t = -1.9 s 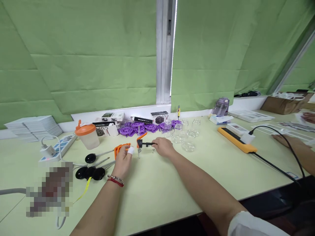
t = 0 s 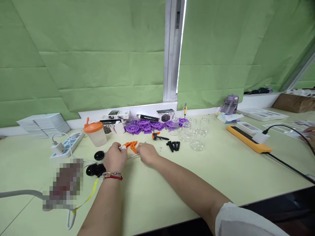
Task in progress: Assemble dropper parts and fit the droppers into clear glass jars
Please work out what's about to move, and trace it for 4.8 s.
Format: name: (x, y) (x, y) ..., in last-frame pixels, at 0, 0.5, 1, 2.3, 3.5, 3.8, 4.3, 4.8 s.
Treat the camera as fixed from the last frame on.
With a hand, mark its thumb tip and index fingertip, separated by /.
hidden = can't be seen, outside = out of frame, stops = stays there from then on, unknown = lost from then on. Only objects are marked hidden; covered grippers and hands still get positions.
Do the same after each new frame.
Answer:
black cap with metal tube: hidden hidden (114, 147) (142, 152) (153, 158) (149, 155) (135, 146) (135, 146)
orange plastic lever: hidden hidden (134, 148) (161, 147) (159, 154) (157, 152) (142, 142) (142, 142)
left hand: (123, 149)/(121, 146) (123, 147)/(122, 147) (124, 144)/(119, 144) (149, 153)/(146, 148) (159, 162)/(158, 148) (154, 156)/(154, 146) (141, 146)/(138, 139) (141, 145)/(137, 139)
right hand: (140, 154)/(139, 155) (139, 144)/(140, 144) (135, 155)/(136, 152) (167, 155)/(168, 157) (167, 161)/(166, 162) (163, 156)/(163, 160) (152, 159)/(144, 155) (146, 162)/(145, 162)

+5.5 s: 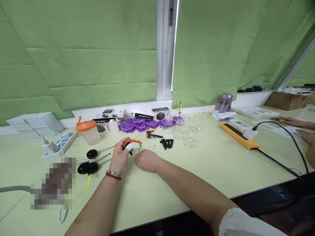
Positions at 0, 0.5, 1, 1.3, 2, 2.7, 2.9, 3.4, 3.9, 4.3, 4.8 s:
black cap with metal tube: (127, 145) (127, 145) (133, 149) (141, 154) (146, 155) (144, 155) (142, 156) (142, 156) (139, 154) (136, 152) (130, 147)
orange plastic lever: (133, 140) (135, 142) (138, 145) (147, 149) (146, 152) (144, 152) (142, 153) (142, 151) (142, 149) (143, 148) (135, 141)
small metal spring: hidden (137, 159) (137, 153) (148, 139) (146, 143) (144, 147) hidden hidden hidden hidden hidden
left hand: (133, 144)/(130, 138) (134, 145)/(132, 138) (139, 148)/(137, 141) (148, 154)/(148, 146) (153, 158)/(152, 154) (153, 157)/(153, 151) (153, 157)/(153, 150) (150, 156)/(149, 148) (145, 161)/(145, 147) (144, 152)/(142, 151) (138, 145)/(135, 146)
right hand: (140, 161)/(139, 162) (138, 168)/(138, 169) (140, 156)/(136, 158) (151, 139)/(148, 138) (146, 143)/(144, 142) (145, 147)/(142, 146) (145, 150)/(142, 151) (140, 152)/(138, 155) (135, 160)/(135, 160) (151, 139)/(151, 140) (172, 142)/(173, 141)

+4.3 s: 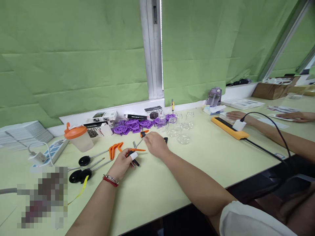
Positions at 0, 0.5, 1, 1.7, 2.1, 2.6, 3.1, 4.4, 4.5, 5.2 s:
black cap with metal tube: (130, 155) (123, 150) (124, 150) (123, 149) (123, 150) (125, 150) (127, 149) (127, 142) stops
orange plastic lever: (136, 149) (128, 144) (128, 143) (126, 142) (127, 142) (129, 143) (130, 143) (127, 144) (128, 144) (126, 140)
black plastic plunger sleeve: (166, 140) (166, 140) (158, 143) (143, 149) (142, 151) (138, 153) (138, 153) (134, 155) (135, 156) (139, 157)
left hand: (138, 153)/(136, 153) (131, 147)/(128, 148) (129, 146)/(128, 147) (128, 146)/(127, 146) (128, 146)/(128, 146) (130, 148)/(129, 146) (132, 150)/(130, 147) (137, 153)/(124, 137) (139, 154)/(125, 136) (131, 149)/(126, 135)
right hand: (144, 140)/(144, 141) (166, 141)/(167, 139) unknown

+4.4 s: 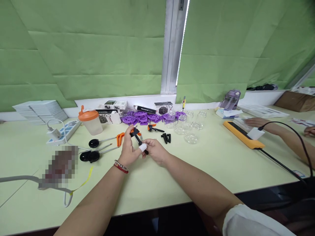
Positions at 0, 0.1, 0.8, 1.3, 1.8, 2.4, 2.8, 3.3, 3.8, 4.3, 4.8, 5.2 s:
black cap with metal tube: (135, 132) (136, 132) (137, 133) (138, 133) (138, 135) (138, 134) (137, 134) (139, 134) (140, 135) (140, 136) (139, 136) (138, 143)
orange plastic lever: (136, 134) (136, 134) (135, 130) (137, 131) (137, 133) (136, 134) (136, 138) (138, 137) hidden hidden hidden (134, 147)
black plastic plunger sleeve: (142, 145) (143, 146) (146, 147) (149, 146) (150, 145) (149, 145) (149, 145) (148, 146) (147, 147) (147, 148) (145, 147) (138, 148)
left hand: (143, 144)/(134, 127) (146, 145)/(135, 125) (138, 139)/(135, 125) (139, 141)/(137, 125) (140, 141)/(139, 127) (139, 140)/(138, 126) (140, 140)/(138, 127) (142, 141)/(140, 128) (152, 154)/(138, 127) (152, 155)/(141, 127) (150, 153)/(139, 127) (144, 150)/(139, 130)
right hand: (140, 144)/(141, 147) (140, 144)/(141, 147) (143, 142)/(142, 145) (146, 141)/(145, 139) (148, 141)/(147, 140) (147, 141)/(147, 140) (146, 141)/(146, 140) (146, 141)/(146, 140) (144, 143)/(144, 139) (142, 144)/(141, 139) (142, 142)/(142, 139) (153, 136)/(155, 133)

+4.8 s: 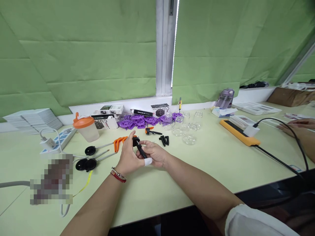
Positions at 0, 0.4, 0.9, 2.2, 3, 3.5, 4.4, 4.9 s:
black cap with metal tube: (136, 141) (135, 148) (139, 161) (139, 163) stops
orange plastic lever: hidden (131, 152) (129, 170) stops
black plastic plunger sleeve: (143, 152) (136, 153) (136, 154) (136, 155) (138, 156) stops
tiny metal pin: hidden hidden (152, 142) (144, 145) (141, 153) stops
left hand: (148, 158)/(135, 131) (142, 155)/(136, 135) (137, 147)/(145, 146) (138, 146)/(148, 150) (142, 149)/(147, 153) (143, 149)/(144, 157) stops
right hand: (139, 147)/(140, 144) (151, 139)/(152, 136) (154, 145)/(151, 143) (145, 148)/(144, 146) (140, 158)/(140, 155) (140, 160)/(141, 156) (141, 164)/(141, 156) (141, 164)/(142, 156)

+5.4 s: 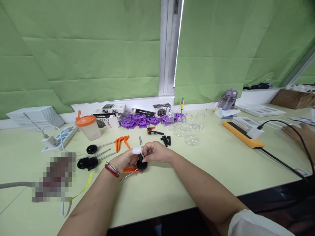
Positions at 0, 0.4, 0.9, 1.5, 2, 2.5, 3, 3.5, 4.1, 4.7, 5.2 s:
black cap with metal tube: (142, 165) (142, 164) (141, 164) (142, 164) (142, 164) (142, 164) (141, 164) (135, 137) (131, 142) (137, 130) (136, 134)
orange plastic lever: (131, 170) (131, 170) (131, 170) (131, 170) (131, 170) (130, 170) (130, 171) (140, 142) (136, 136) (141, 126) (139, 129)
black plastic plunger sleeve: (140, 157) (140, 156) (140, 156) (140, 156) (139, 156) (139, 156) (137, 155) (139, 148) (142, 147) (145, 132) (144, 135)
left hand: (143, 150)/(148, 155) (142, 149)/(144, 159) (142, 149)/(146, 158) (142, 149)/(146, 159) (141, 148)/(146, 159) (140, 148)/(148, 158) (139, 148)/(146, 158) (146, 154)/(135, 132) (137, 140)/(135, 140) (150, 152)/(146, 143) (152, 160)/(145, 148)
right hand: (143, 164)/(144, 155) (143, 163)/(144, 156) (143, 163)/(145, 155) (143, 163)/(145, 156) (143, 163)/(144, 156) (142, 161)/(143, 156) (139, 161)/(140, 156) (142, 142)/(137, 152) (144, 150)/(144, 152) (148, 133)/(148, 133) (146, 136)/(146, 136)

